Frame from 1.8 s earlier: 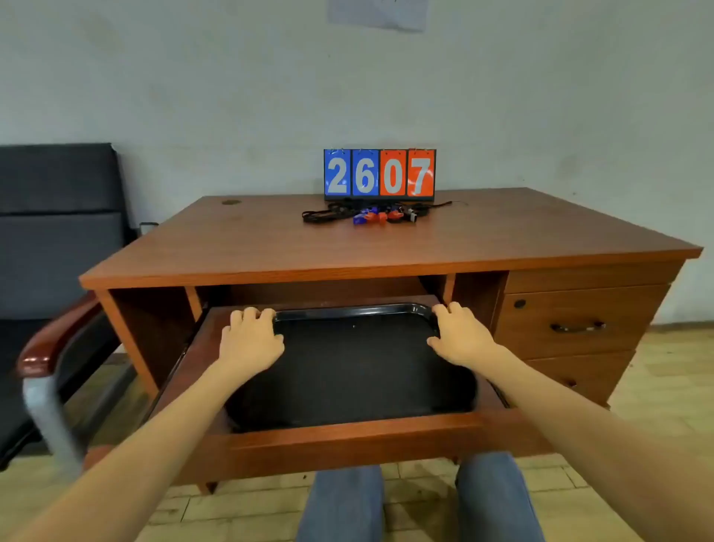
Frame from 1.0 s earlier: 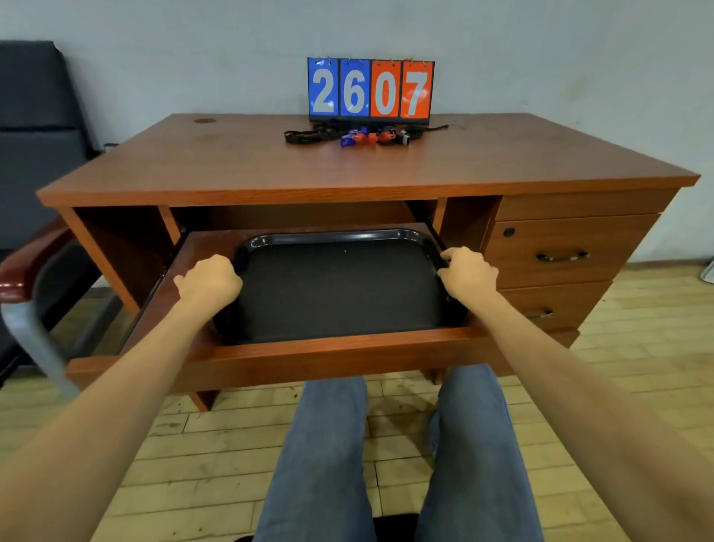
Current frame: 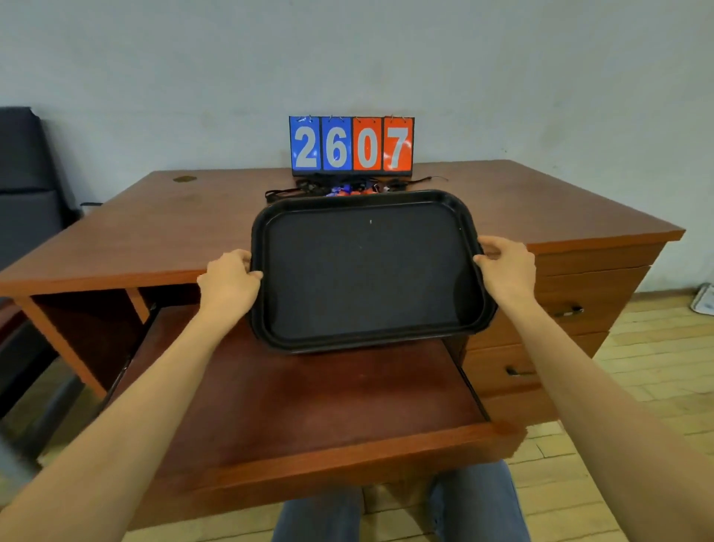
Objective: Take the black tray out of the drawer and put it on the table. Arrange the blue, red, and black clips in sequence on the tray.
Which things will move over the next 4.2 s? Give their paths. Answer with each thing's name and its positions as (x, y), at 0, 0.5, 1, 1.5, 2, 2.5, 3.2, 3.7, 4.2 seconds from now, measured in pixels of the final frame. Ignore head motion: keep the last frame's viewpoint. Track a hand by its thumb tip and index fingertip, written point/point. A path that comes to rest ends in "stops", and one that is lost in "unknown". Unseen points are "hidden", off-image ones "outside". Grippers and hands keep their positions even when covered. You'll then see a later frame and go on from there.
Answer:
black plastic tray: (370, 270) (373, 236) (370, 220) stops
blue whistle: (328, 197) (328, 197) (328, 197) (328, 197) (328, 195) (329, 192) (305, 177) (302, 179) (308, 207)
blue whistle: (337, 190) (337, 190) (337, 190) (337, 190) (337, 190) (337, 190) (328, 193) (335, 163) (352, 185)
left hand: (257, 268)/(253, 258) (280, 232)/(275, 236) (289, 221)/(284, 222) (288, 225)/(284, 232) (341, 177)/(337, 169) (334, 196)/(324, 194) (312, 179)/(299, 176) (313, 182)/(298, 186) (320, 205)/(298, 212)
right hand: (478, 253)/(480, 235) (462, 225)/(455, 227) (447, 214)/(442, 209) (451, 217)/(451, 212) (380, 179)/(378, 168) (339, 190)/(337, 178) (328, 193)/(325, 188) (330, 161)/(328, 146) (344, 184)/(341, 178)

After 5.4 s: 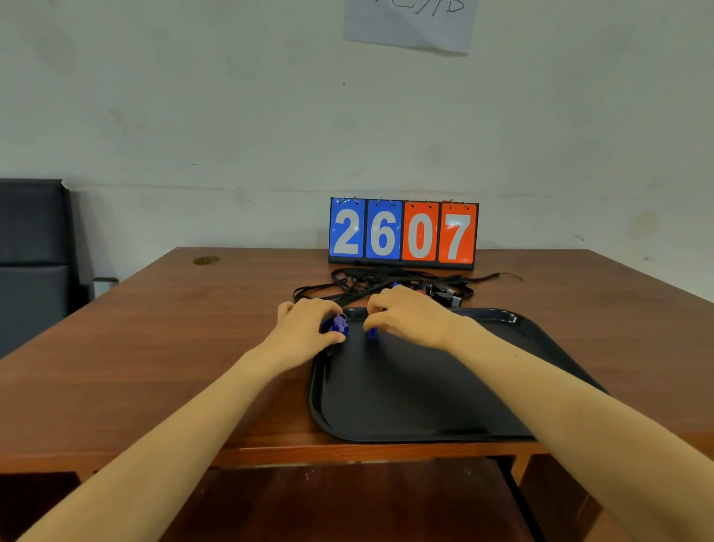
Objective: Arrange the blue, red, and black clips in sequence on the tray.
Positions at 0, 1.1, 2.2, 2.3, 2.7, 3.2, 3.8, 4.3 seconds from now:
blue whistle: (396, 285) (396, 285) (396, 285) (396, 285) (398, 288) (397, 278) (404, 332) (401, 334)
red whistle: (389, 299) (389, 299) (389, 299) (389, 300) (383, 293) (368, 281) (362, 285) (363, 295)
left hand: (344, 327)/(343, 304) (347, 329)/(347, 308) (392, 294)/(386, 288) (398, 299)/(387, 294) (386, 295)/(374, 293) (372, 286)/(362, 280) (366, 291)/(356, 283) (368, 301)/(356, 292)
right hand: (376, 327)/(362, 321) (357, 335)/(356, 312) (427, 279)/(418, 275) (415, 277)/(402, 273) (407, 283)/(389, 280) (397, 278)/(395, 271) (406, 332)/(384, 323) (398, 345)/(391, 318)

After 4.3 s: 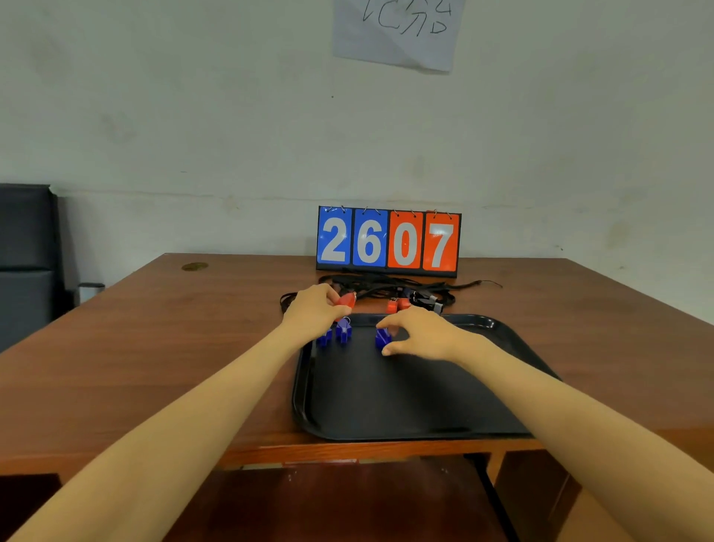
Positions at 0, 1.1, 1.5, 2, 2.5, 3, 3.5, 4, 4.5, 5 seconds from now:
blue whistle: (383, 339) (364, 330) stops
red whistle: (347, 301) (345, 296) (351, 298) (378, 310) (388, 322) (383, 329) stops
red whistle: (404, 304) (404, 304) (404, 304) (404, 304) (404, 304) (404, 304) (404, 304) (404, 302) (411, 283) (418, 317)
red whistle: (392, 306) (392, 306) (392, 306) (392, 306) (392, 306) (392, 306) (392, 306) (393, 301) (386, 297) (389, 270)
left hand: (351, 307)/(341, 298) (351, 303)/(338, 293) (358, 304)/(345, 295) (383, 307)/(375, 304) (365, 318)/(364, 305) (370, 334)/(366, 313) (382, 292)/(380, 284) (398, 306)/(396, 296) (386, 287)/(382, 279) (378, 255)/(375, 252)
right hand: (380, 349)/(374, 323) (358, 339)/(359, 317) (367, 312)/(369, 289) (387, 318)/(380, 299) (383, 333)/(385, 320) (376, 337)/(377, 322) (420, 298)/(419, 291) (402, 309)/(396, 295) (411, 290)/(411, 276) (415, 331)/(419, 315)

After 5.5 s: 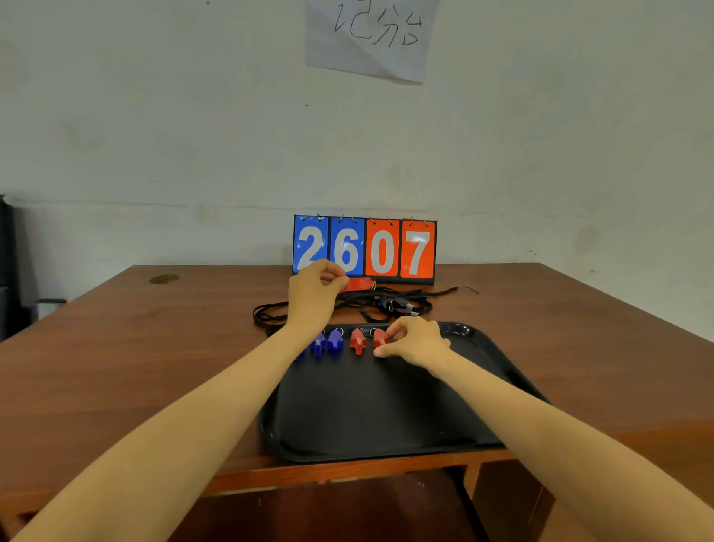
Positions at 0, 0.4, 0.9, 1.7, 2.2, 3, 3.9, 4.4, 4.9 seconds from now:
red whistle: (358, 285) (360, 288) (368, 291) (407, 297) (405, 319) (395, 341) stops
left hand: (343, 274)/(341, 270) (347, 275)/(343, 273) (354, 279)/(350, 276) (405, 296)/(405, 295) (389, 309)/(387, 313) (382, 341)/(379, 327) (376, 297)/(378, 285) (388, 306)/(390, 294) (384, 287)/(387, 280)
right hand: (372, 347)/(385, 332) (369, 346)/(376, 326) (374, 334)/(382, 312) (406, 310)/(414, 276) (401, 333)/(404, 309) (389, 345)/(389, 331) (419, 310)/(416, 298) (410, 317)/(405, 302) (419, 298)/(415, 286)

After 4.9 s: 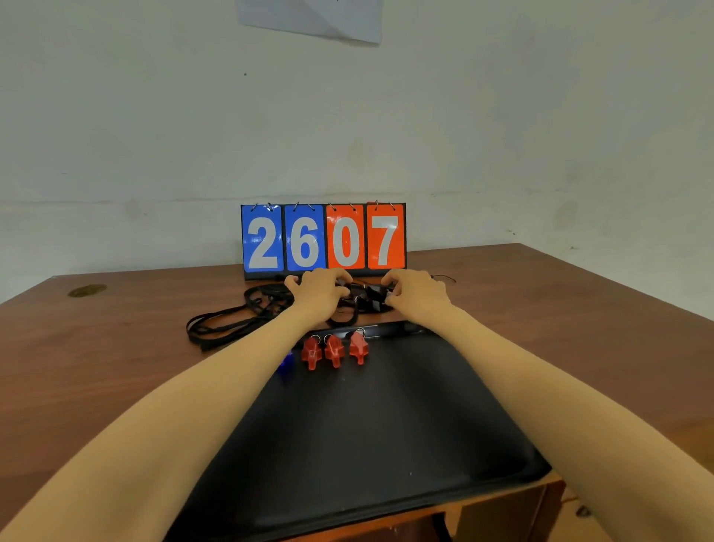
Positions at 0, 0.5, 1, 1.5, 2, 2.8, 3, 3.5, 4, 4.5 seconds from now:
black whistle: (347, 294) (389, 330) (369, 287) (353, 285) (392, 350) (378, 344) stops
black whistle: (380, 298) (418, 302) (418, 289) (388, 277) (422, 285) (411, 331) (408, 336) (404, 343) stops
left hand: (345, 282)/(348, 274) (398, 329)/(392, 313) (379, 285)/(370, 273) (361, 285)/(358, 276) (408, 354)/(393, 328) (392, 347)/(385, 325) (392, 347)/(384, 324) (391, 348)/(385, 323) (391, 348)/(384, 323) (355, 290)/(356, 282)
right hand: (385, 294)/(381, 279) (425, 308)/(418, 292) (425, 299)/(420, 290) (395, 288)/(393, 277) (425, 294)/(425, 282) (406, 340)/(421, 329) (394, 348)/(414, 339) (403, 355)/(397, 325) (401, 352)/(393, 326) (398, 298)/(394, 287)

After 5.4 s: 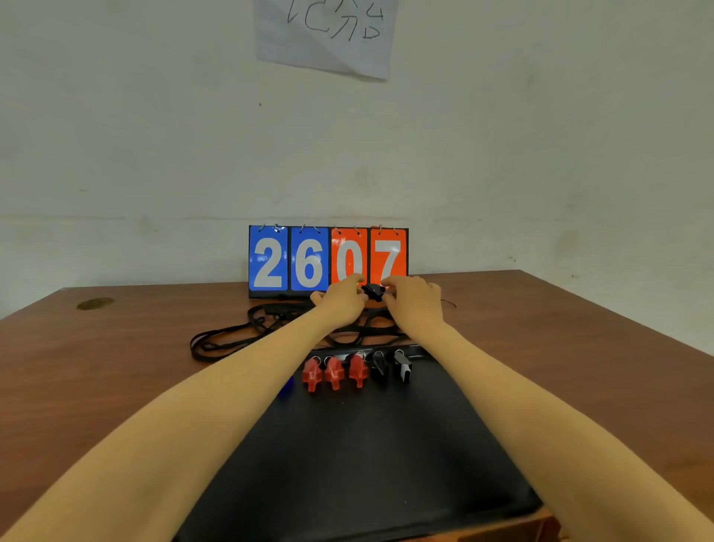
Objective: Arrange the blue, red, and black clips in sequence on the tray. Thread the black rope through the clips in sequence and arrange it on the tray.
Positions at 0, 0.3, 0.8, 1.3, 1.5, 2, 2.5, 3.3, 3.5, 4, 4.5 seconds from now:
black whistle: (374, 292) (400, 291) (432, 332) (432, 364) stops
black lanyard rope: hidden hidden hidden hidden hidden (319, 327) (380, 329) (380, 249) (368, 230) (356, 281) (360, 457)
left hand: (363, 292)/(364, 274) (395, 282)/(395, 277) (419, 321)/(429, 311) (413, 370)/(406, 343) (416, 371)/(409, 346) (404, 339)/(400, 319) (372, 327)/(378, 324) (351, 251)/(357, 258) (305, 234)/(318, 239) (238, 273)/(249, 276) (221, 442)/(237, 442)
right hand: (388, 286)/(384, 276) (407, 291)/(401, 273) (435, 351)/(426, 315) (426, 372)/(423, 351) (422, 368)/(421, 349) (433, 340)/(428, 328) (417, 332)/(410, 326) (441, 231)/(442, 231) (472, 222)/(472, 222) (507, 278)/(505, 276) (515, 435)/(517, 435)

